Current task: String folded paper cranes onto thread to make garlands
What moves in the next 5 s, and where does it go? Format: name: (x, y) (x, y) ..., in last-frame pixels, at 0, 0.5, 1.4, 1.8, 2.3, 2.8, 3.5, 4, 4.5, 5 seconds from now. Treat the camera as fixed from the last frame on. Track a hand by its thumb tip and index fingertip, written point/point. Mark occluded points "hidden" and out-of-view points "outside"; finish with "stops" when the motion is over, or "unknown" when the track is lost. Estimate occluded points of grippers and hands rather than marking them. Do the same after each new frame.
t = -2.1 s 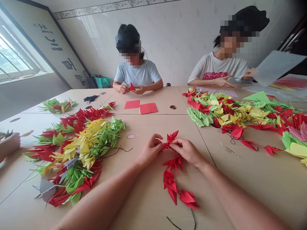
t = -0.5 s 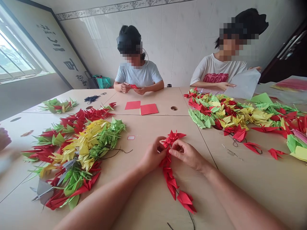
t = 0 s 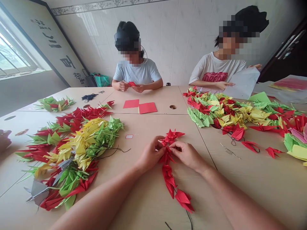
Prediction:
string of red paper cranes: (169, 167) (174, 167) (173, 168) (172, 168) (172, 167) (172, 167) (170, 166) (171, 167) (170, 162) (171, 159)
left hand: (167, 148)/(166, 140) (170, 156)/(169, 139) (170, 153)/(168, 145) (169, 150)/(164, 144) (170, 150)/(166, 145) (167, 146)/(166, 143) (169, 157)/(168, 135) (169, 157)/(170, 137) (166, 148)/(161, 133) (168, 146)/(164, 134)
right hand: (170, 148)/(168, 151) (173, 143)/(171, 146) (168, 151)/(169, 153) (168, 149)/(169, 151) (167, 151)/(168, 154) (168, 148)/(169, 152) (170, 146)/(170, 148) (170, 144)/(174, 147) (170, 148)/(168, 144) (170, 144)/(170, 148)

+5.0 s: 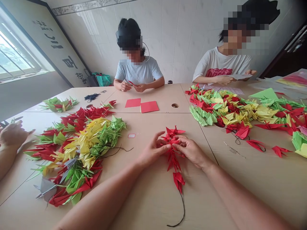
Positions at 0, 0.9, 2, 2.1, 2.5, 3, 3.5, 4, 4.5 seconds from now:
left hand: (170, 145)/(166, 133) (171, 148)/(169, 138) (172, 148)/(170, 147) (172, 149)/(171, 147) (172, 150)/(169, 150) stops
right hand: (172, 143)/(172, 147) (171, 146)/(170, 146) (171, 147)/(171, 150) (171, 148)/(172, 150) (171, 147)/(172, 151) (171, 147)/(170, 150) (171, 149)/(170, 152) stops

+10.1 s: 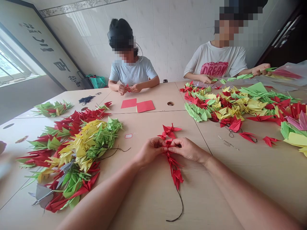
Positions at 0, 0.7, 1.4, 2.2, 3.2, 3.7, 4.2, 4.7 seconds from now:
string of red paper cranes: (172, 156) (171, 156) (171, 154) (166, 145) (170, 149) stops
left hand: (169, 148)/(166, 148) (170, 152)/(166, 147) (169, 147)/(167, 136) (164, 139)/(161, 131) (174, 155)/(171, 136) (167, 142)/(165, 141) stops
right hand: (167, 148)/(172, 153) (168, 151)/(172, 154) (171, 139)/(172, 145) (175, 135)/(172, 125) (174, 136)/(176, 140) (169, 143)/(170, 145) (167, 145)/(170, 150) (167, 144)/(168, 147)

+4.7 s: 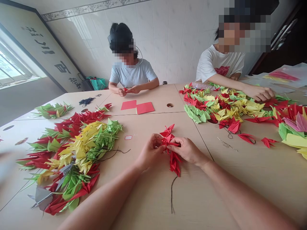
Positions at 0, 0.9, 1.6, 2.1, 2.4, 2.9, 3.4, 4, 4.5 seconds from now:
string of red paper cranes: (171, 150) (170, 147) (166, 142) (166, 141) (164, 141) (166, 144) (166, 142) (166, 140) (167, 138)
left hand: (167, 145)/(164, 141) (171, 154)/(158, 130) (163, 144)/(154, 129) (165, 144)/(155, 129) (164, 143)/(156, 130) (168, 147)/(161, 131) (167, 146)/(162, 130) (165, 145)/(159, 129) (169, 150)/(162, 131)
right hand: (167, 146)/(167, 149) (173, 137)/(169, 133) (168, 145)/(168, 149) (168, 145)/(166, 148) (169, 143)/(170, 148) (167, 146)/(168, 149) (167, 145)/(168, 149) (169, 141)/(169, 144) (174, 135)/(172, 138)

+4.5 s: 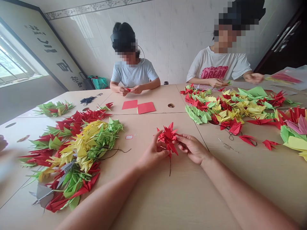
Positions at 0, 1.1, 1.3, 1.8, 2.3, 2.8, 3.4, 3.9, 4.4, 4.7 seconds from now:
string of red paper cranes: (168, 139) (167, 138) (166, 138) (167, 139) (165, 150) (160, 155) (162, 160) (156, 159) (160, 157) (158, 156)
left hand: (170, 150)/(163, 131) (169, 147)/(165, 138) (167, 145)/(164, 138) (169, 146)/(161, 141) (152, 133)/(153, 133) (153, 132)/(156, 131) (165, 150)/(162, 153) (158, 144)/(155, 148) (162, 165)/(160, 143) (151, 162)/(161, 152)
right hand: (175, 136)/(173, 138) (170, 143)/(172, 145) (169, 143)/(171, 146) (167, 147)/(169, 151) (173, 166)/(172, 169) (173, 141)/(171, 147) (182, 146)/(175, 140) (177, 142)/(171, 141) (188, 143)/(186, 140) (179, 141)/(173, 136)

